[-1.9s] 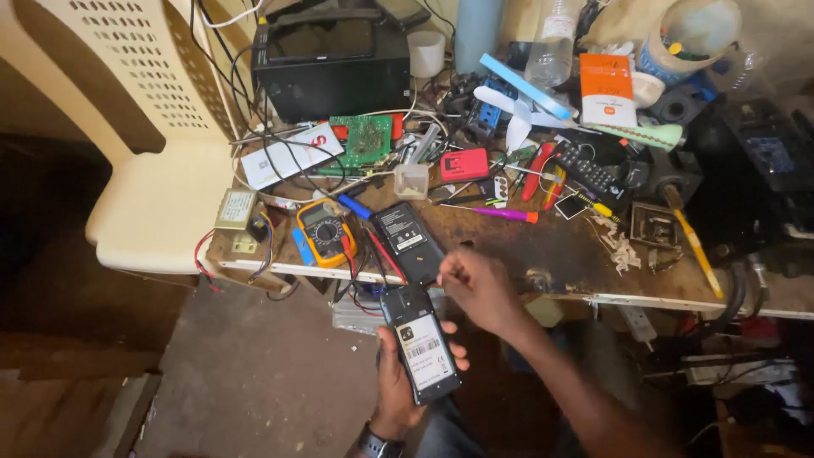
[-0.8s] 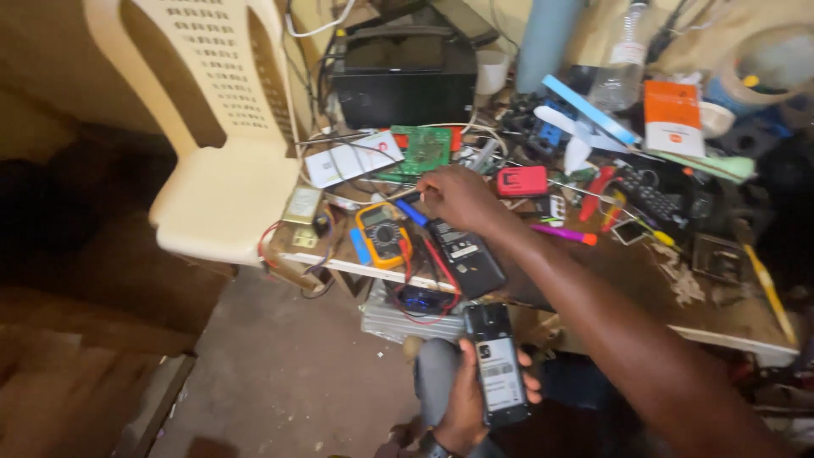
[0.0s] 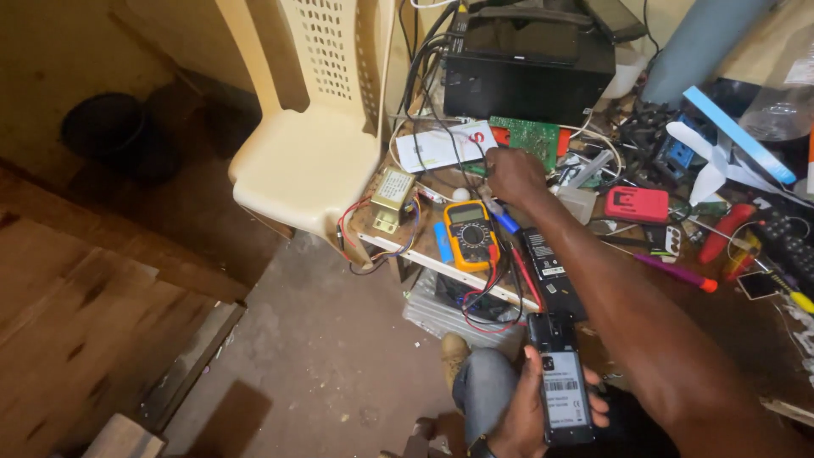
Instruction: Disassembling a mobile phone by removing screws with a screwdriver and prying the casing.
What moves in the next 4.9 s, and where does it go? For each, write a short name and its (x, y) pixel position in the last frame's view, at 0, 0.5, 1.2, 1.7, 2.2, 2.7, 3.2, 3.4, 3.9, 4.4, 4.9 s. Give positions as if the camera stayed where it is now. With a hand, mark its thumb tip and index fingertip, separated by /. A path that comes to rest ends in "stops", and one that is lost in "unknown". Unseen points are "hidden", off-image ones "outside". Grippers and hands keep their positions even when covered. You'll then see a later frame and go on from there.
black mobile phone with white label: (560, 380) (565, 383) (565, 384) (562, 400) (572, 425) (574, 428) stops
green-handled screwdriver: (478, 170) (496, 170) (578, 150) (727, 355) (704, 438) (683, 430) (680, 431) (668, 410) (679, 410) (654, 390) (672, 388)
left hand: (527, 352)/(597, 381) (533, 355)/(601, 383) (529, 356)/(602, 389) (521, 356)/(605, 396) (531, 362)/(609, 370) (537, 366)/(619, 397) (547, 376)/(593, 367) (555, 381)/(607, 390) (546, 374)/(612, 430) (534, 365)/(606, 426) (537, 373)/(605, 428)
right hand: (499, 173)/(491, 172) (490, 180)/(503, 182) (568, 151)/(592, 110) (744, 347)/(781, 313) (697, 447)/(712, 426) (679, 445)/(693, 423) (672, 446)/(666, 426) (667, 410)/(682, 408) (649, 405)/(662, 399) (644, 403)/(644, 391) (635, 378)/(651, 383)

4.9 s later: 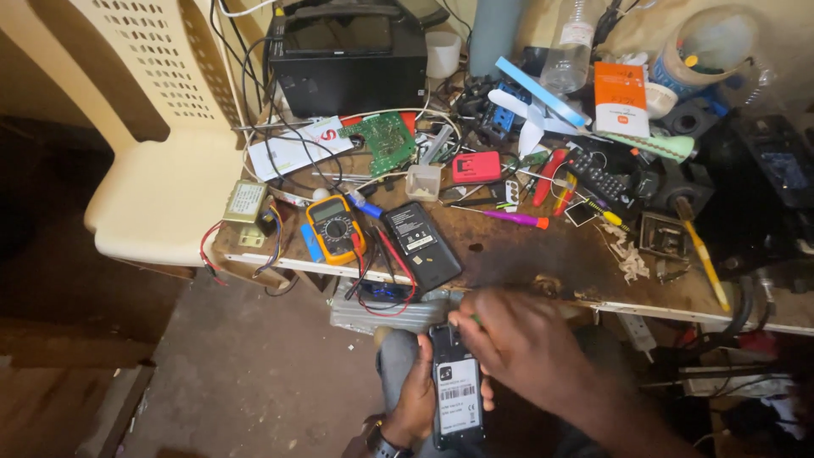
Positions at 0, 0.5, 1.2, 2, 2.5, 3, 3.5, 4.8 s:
black mobile phone with white label: (457, 385) (452, 383) (451, 384) (451, 380) (451, 381) (451, 379) (450, 377) (433, 333)
green-handled screwdriver: (468, 319) (468, 323) (475, 309) (463, 311) (470, 309) (468, 310) (477, 308) (502, 300)
left hand: (419, 341)/(484, 370) (415, 335)/(484, 370) (415, 335)/(484, 369) (413, 332)/(481, 363) (415, 332)/(482, 366) (415, 330)/(483, 365) (412, 330)/(481, 360) (382, 304)/(446, 276)
right hand: (461, 320)/(475, 320) (464, 324)/(470, 325) (461, 313)/(475, 308) (463, 324)/(464, 307) (461, 318)/(473, 305) (462, 325)/(476, 307) (489, 323)/(479, 298) (507, 311)/(522, 296)

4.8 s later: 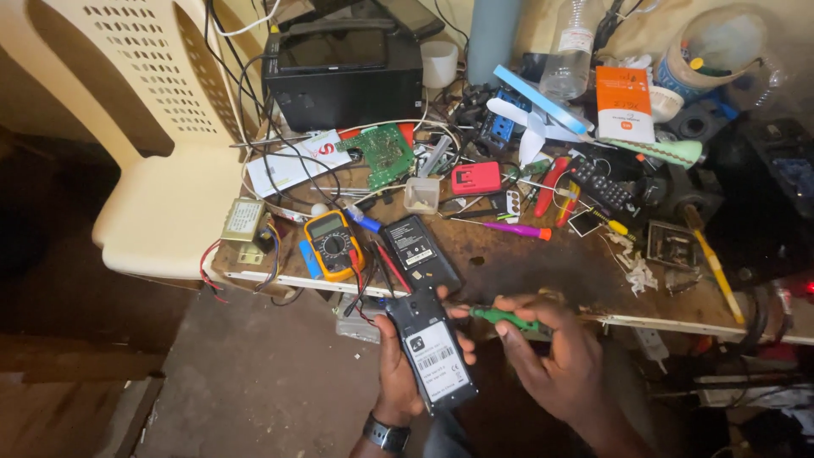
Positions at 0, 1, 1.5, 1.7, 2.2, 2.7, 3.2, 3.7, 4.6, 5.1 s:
black mobile phone with white label: (431, 350) (439, 365) (441, 365) (444, 365) (436, 364) (438, 364) (439, 364) (440, 371) stops
green-handled screwdriver: (499, 318) (494, 317) (492, 317) (493, 312) (491, 311) (489, 301) (491, 310) (485, 321) (493, 321) (497, 309)
left hand: (378, 321)/(444, 290) (389, 331)/(461, 310) (393, 332)/(467, 314) (392, 337)/(470, 318) (388, 336)/(450, 299) (386, 337)/(477, 335) (384, 332)/(476, 336) (384, 336)/(476, 342) (391, 336)/(474, 326) (392, 332)/(466, 308)
right hand: (503, 329)/(518, 314) (502, 327)/(513, 317) (503, 331)/(510, 317) (503, 317)/(520, 307) (493, 317)/(510, 307) (492, 297)/(509, 298) (489, 311)/(495, 308) (487, 322)/(490, 327) (496, 328)/(498, 331) (495, 315)/(506, 310)

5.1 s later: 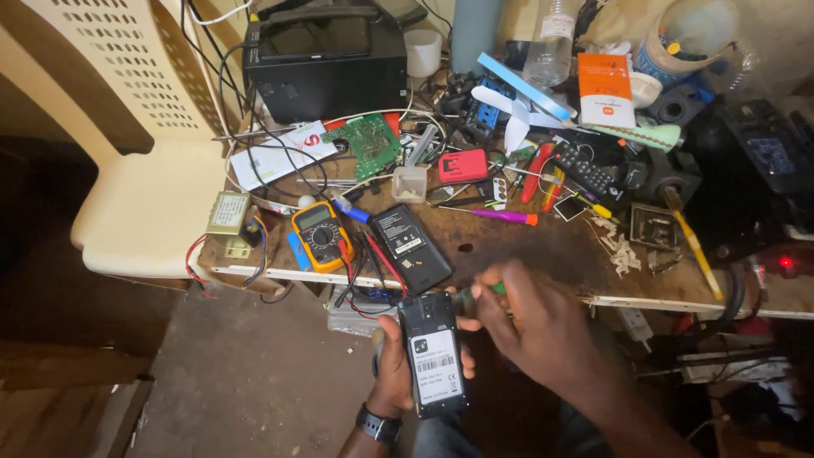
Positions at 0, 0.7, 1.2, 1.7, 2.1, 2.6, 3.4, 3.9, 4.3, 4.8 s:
black mobile phone with white label: (432, 355) (428, 349) (428, 349) (417, 334) (414, 333) (416, 336) (419, 341) stops
green-handled screwdriver: (483, 290) (473, 284) (476, 287) (462, 279) (458, 291) (472, 308) (465, 313) (465, 314) (459, 316) (464, 309)
left hand: (381, 319)/(454, 293) (376, 317)/(442, 284) (374, 316)/(466, 317) (360, 310)/(421, 271) (357, 308)/(425, 274) (359, 308)/(424, 273) (367, 312)/(429, 277) (367, 312)/(436, 279) stops
right hand: (482, 296)/(493, 291) (476, 296)/(486, 277) (479, 300)/(490, 285) (465, 291)/(466, 282) (466, 307)/(465, 301) (474, 316)/(487, 301) (478, 323)/(476, 319) (470, 320)/(468, 310) (472, 325)/(468, 319) (467, 305)/(481, 303)

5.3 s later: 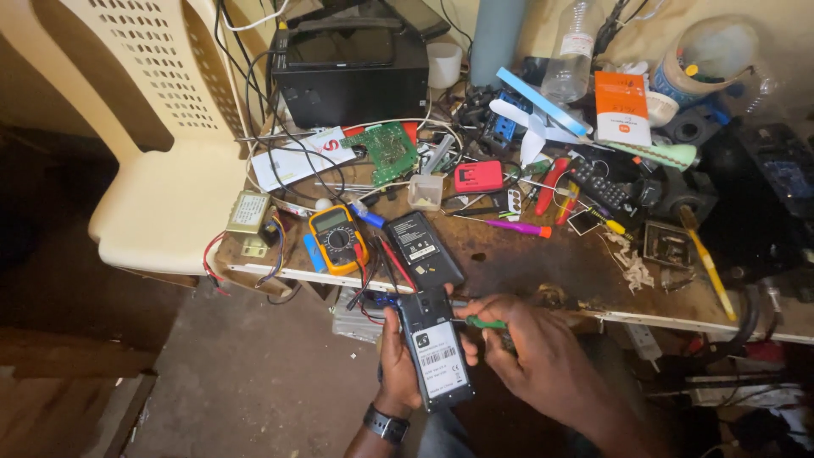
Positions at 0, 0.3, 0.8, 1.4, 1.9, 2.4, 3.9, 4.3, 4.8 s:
green-handled screwdriver: (481, 323) (479, 323) (484, 319) (491, 319) (490, 319) (489, 308) (460, 345) (464, 343) (448, 337)
left hand: (383, 312)/(452, 288) (382, 313)/(451, 289) (384, 312)/(448, 287) (380, 311)/(449, 289) (380, 310)/(449, 289) (380, 310)/(447, 289) (392, 310)/(443, 282) (404, 310)/(451, 288) (402, 310)/(450, 291)
right hand: (492, 338)/(477, 314) (492, 336)/(484, 322) (492, 327)/(498, 322) (498, 336)/(502, 322) (497, 335)/(500, 319) (500, 323)/(507, 313) (465, 358)/(465, 338) (465, 345)/(462, 338) (459, 358)/(451, 349)

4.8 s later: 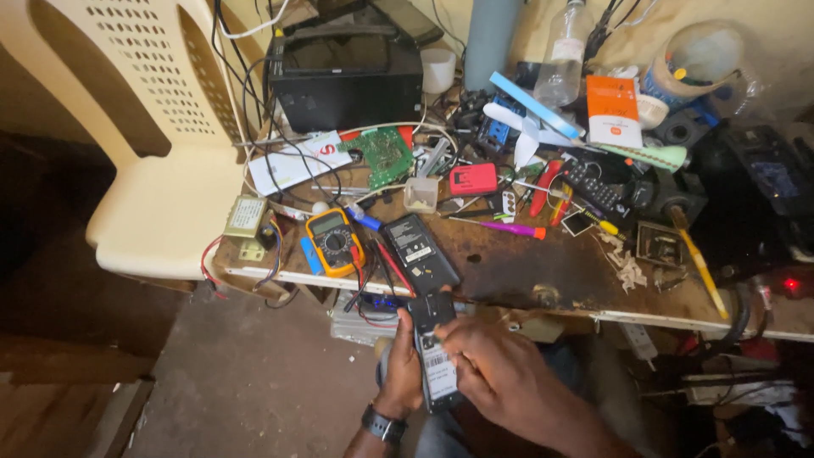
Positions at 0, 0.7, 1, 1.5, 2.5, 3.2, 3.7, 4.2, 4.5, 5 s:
green-handled screwdriver: (445, 337) (462, 329) (457, 332) (456, 337) (475, 295) (479, 321) (455, 329) (464, 329) (469, 320) (464, 326)
left hand: (400, 312)/(447, 292) (401, 313)/(447, 293) (400, 311)/(448, 291) (401, 312)/(446, 292) (385, 313)/(460, 312) (382, 308)/(428, 275) (393, 313)/(436, 281) (409, 318)/(450, 292) stops
right hand: (457, 358)/(448, 349) (452, 342)/(459, 319) (449, 346)/(457, 320) (461, 350)/(458, 337) (486, 313)/(490, 296) (485, 336)/(496, 328) (466, 344)/(481, 338) (474, 333)/(475, 328) (470, 322)/(484, 312) (474, 339)/(470, 326)

